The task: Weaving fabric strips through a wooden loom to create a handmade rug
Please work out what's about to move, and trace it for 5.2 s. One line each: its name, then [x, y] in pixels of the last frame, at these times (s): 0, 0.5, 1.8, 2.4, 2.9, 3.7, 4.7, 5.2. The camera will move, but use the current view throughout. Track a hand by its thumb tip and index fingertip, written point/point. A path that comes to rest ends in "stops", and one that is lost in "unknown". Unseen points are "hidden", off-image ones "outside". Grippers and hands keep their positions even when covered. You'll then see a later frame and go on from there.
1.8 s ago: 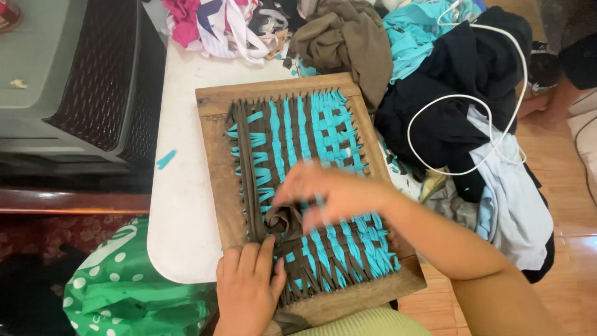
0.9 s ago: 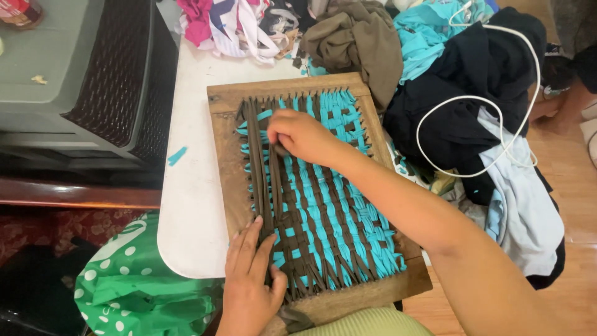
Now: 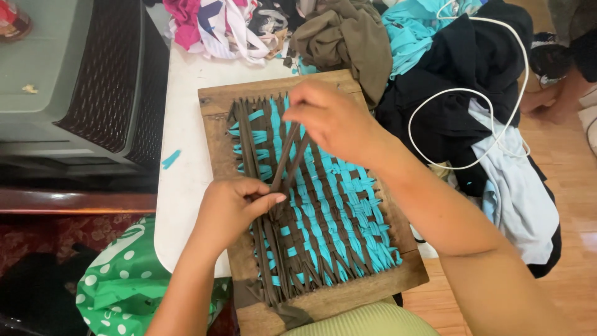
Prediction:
brown fabric strip: [287, 163] [290, 153] [291, 234] [289, 231] [289, 231] [289, 229] [284, 223] [286, 227]
left hand: [278, 204]/[267, 196] [288, 200]/[272, 201] [271, 239]/[270, 210] [286, 243]/[276, 227] [283, 241]/[274, 229] [283, 241]/[272, 227] [284, 243]/[273, 222] [281, 238]/[272, 225]
right hand: [304, 114]/[286, 119] [303, 117]/[286, 108] [304, 208]/[292, 212] [280, 201]/[281, 196] [274, 198]/[280, 198] [274, 202]/[279, 198] stops

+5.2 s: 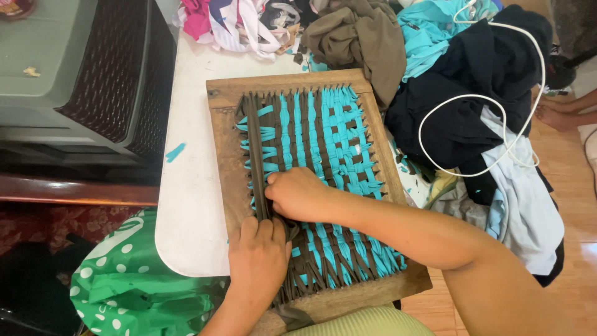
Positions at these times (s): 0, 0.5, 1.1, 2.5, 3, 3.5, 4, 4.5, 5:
brown fabric strip: [289, 227] [289, 219] [290, 219] [289, 223] [289, 220] [285, 217] stops
left hand: [284, 238]/[276, 224] [288, 242]/[277, 217] [289, 240]/[276, 217] [288, 240]/[274, 217] [285, 237]/[271, 209] stops

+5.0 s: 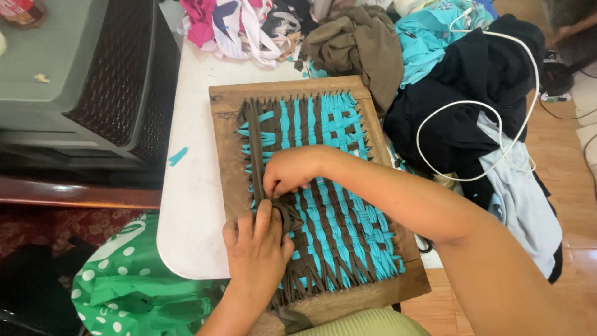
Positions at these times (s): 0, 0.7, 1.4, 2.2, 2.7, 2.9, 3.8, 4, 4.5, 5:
brown fabric strip: [289, 216] [286, 212] [286, 213] [286, 215] [285, 219] [282, 217] [280, 208] [279, 206] [283, 201] [284, 200]
left hand: [285, 234]/[273, 207] [283, 233]/[271, 209] [285, 231]/[271, 208] [286, 235]/[272, 209] [292, 233]/[272, 212] [286, 223]/[272, 204] [266, 213]/[263, 189] [268, 212]/[263, 195] [269, 199]/[269, 201] [271, 202]/[273, 201]

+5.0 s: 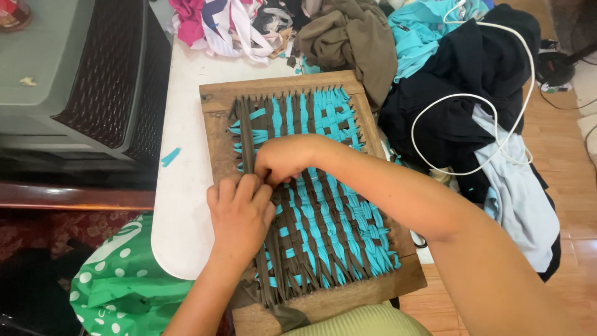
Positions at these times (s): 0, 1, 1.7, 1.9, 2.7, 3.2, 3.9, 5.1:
brown fabric strip: [278, 194] [270, 210] [274, 201] [275, 201] [274, 202] [278, 200] stops
left hand: [264, 197]/[266, 196] [273, 230]/[266, 204] [280, 224]/[259, 209] [281, 225]/[259, 196] [284, 237]/[266, 201] [269, 197]/[270, 193] [266, 200]/[264, 196] [264, 183]/[264, 181]
right hand: [272, 187]/[274, 190] [281, 197]/[279, 197] [269, 187]/[290, 201] [267, 190]/[275, 202] [270, 191]/[269, 196] [283, 220]/[280, 217] [288, 226]/[275, 213] [292, 222]/[277, 209]

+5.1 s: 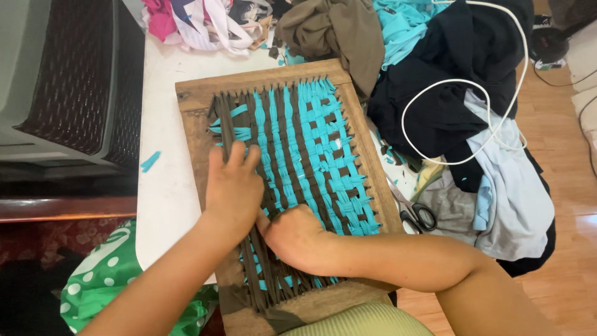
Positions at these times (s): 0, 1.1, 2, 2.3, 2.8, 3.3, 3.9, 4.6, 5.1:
brown fabric strip: [267, 207] [262, 202] [251, 200] [255, 204] [252, 195] [261, 202] [267, 218] [257, 181] [255, 164]
left hand: [248, 187]/[248, 185] [251, 202]/[243, 197] [248, 212]/[246, 204] [248, 207]/[244, 212] [243, 216]/[241, 199] [249, 206]/[243, 197] [240, 212]/[244, 203] [240, 188]/[245, 190] [265, 206]/[242, 165]
right hand: [280, 227]/[263, 214] [275, 201]/[273, 200] [257, 199]/[268, 208] [252, 201]/[262, 206] [253, 170]/[241, 170] [269, 188]/[257, 190] [262, 208]/[265, 208] [265, 169]/[256, 158] [247, 123]/[249, 138]

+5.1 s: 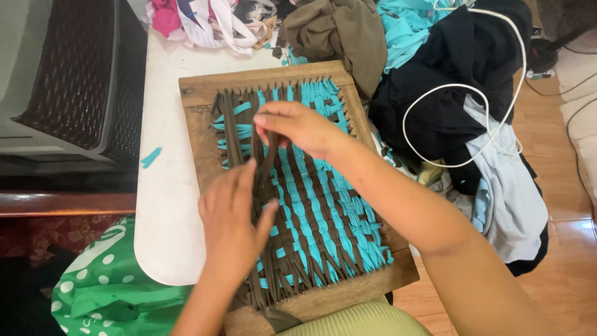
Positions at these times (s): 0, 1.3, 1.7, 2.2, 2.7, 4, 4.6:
brown fabric strip: [264, 159] [261, 210] [273, 228] [268, 200] [265, 203] [263, 200] [261, 197]
left hand: [273, 201]/[253, 159] [259, 182]/[260, 180] [258, 199]/[254, 182] [267, 211]/[259, 190] [270, 213]/[258, 208] [270, 206]/[256, 209] [269, 205]/[254, 203]
right hand: [258, 118]/[259, 133] [272, 210]/[253, 222] [305, 253]/[297, 252] [280, 183]/[276, 183] [265, 181]/[267, 179] [261, 180]/[261, 177] [260, 180]/[258, 179]

